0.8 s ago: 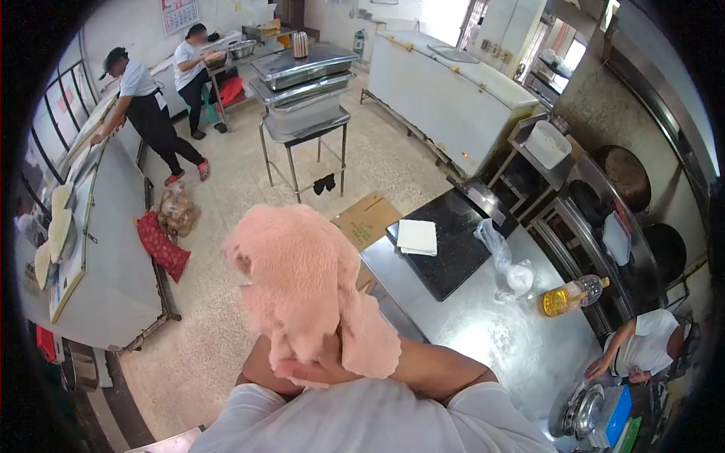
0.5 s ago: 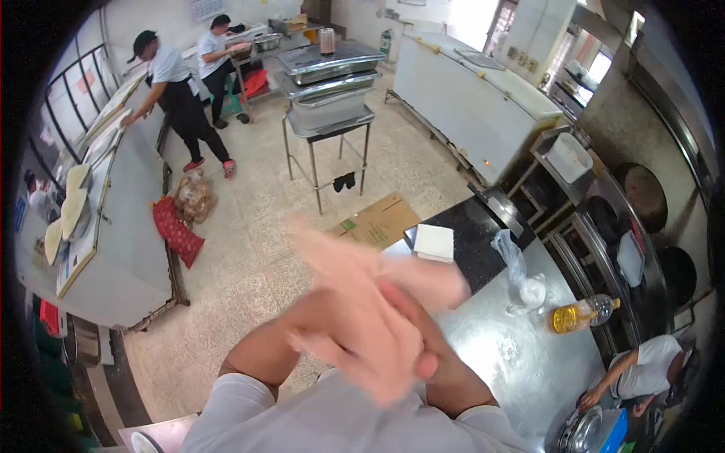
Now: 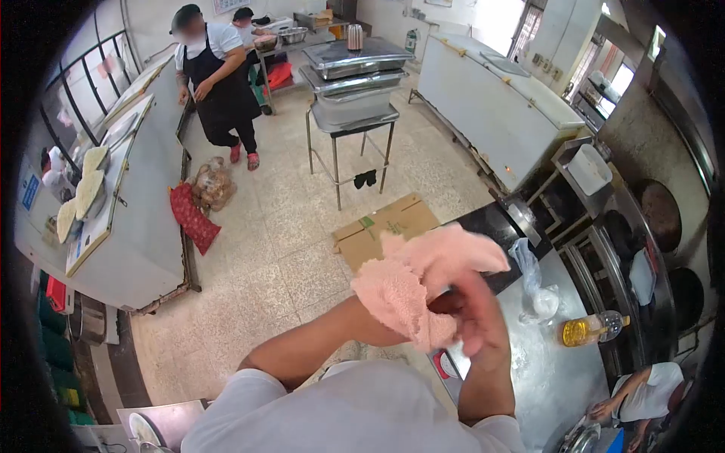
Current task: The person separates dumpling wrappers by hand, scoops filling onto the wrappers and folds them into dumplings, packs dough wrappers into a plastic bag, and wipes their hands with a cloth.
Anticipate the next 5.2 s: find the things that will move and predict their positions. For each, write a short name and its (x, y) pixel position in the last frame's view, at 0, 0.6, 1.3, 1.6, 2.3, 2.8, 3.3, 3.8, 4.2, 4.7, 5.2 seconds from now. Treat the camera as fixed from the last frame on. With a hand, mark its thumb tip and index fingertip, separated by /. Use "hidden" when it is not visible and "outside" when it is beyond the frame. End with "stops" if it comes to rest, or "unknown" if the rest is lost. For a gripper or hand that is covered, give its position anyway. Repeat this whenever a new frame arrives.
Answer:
pink cloth towel: (421, 277) (450, 321) (486, 274) (458, 330) (467, 235) (490, 228) (530, 218) (499, 177) (501, 212) (541, 337) (547, 446)
left hand: (450, 318)/(458, 294) (480, 335)/(474, 312) (493, 272)/(491, 236) (465, 347)/(476, 311) (470, 236)/(464, 206) (504, 244)/(515, 227) (535, 246)/(560, 225) (521, 193)/(525, 199) (515, 241)/(522, 244) (489, 322)/(524, 310) (546, 451)/(577, 437)
right hand: (472, 349)/(454, 266) (517, 342)/(522, 276) (432, 391)/(473, 305) (475, 358)/(484, 303) (443, 263)/(457, 230) (507, 231)/(482, 238) (537, 220)/(537, 210) (467, 190)/(494, 167) (493, 236)/(501, 218) (566, 340)/(570, 332) (548, 438)/(553, 433)

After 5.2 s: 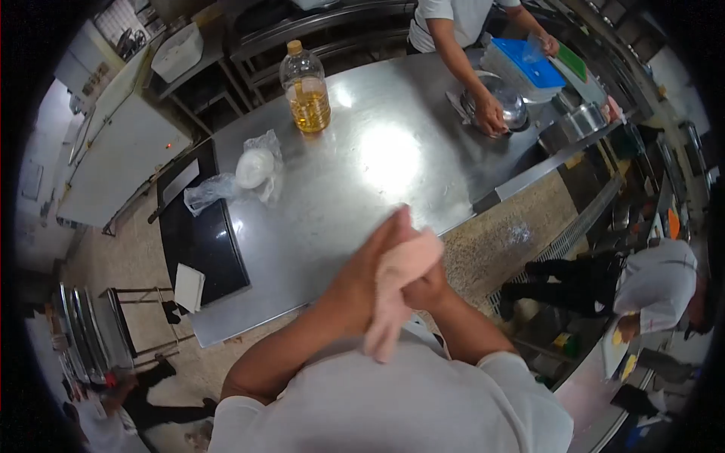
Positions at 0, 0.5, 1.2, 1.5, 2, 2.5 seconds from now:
pink cloth towel: (399, 283) (591, 207) (520, 192) hidden hidden hidden
left hand: (411, 281)/(410, 215) (368, 273)/(365, 276) (326, 293)/(332, 283) (323, 307)/(325, 299) (280, 353)/(275, 345) (253, 391)/(253, 382)
right hand: (389, 268)/(380, 262) (584, 200)/(587, 188) (505, 169)/(510, 168) (496, 159)/(503, 155) (275, 332)/(275, 332) (263, 347)/(263, 338)

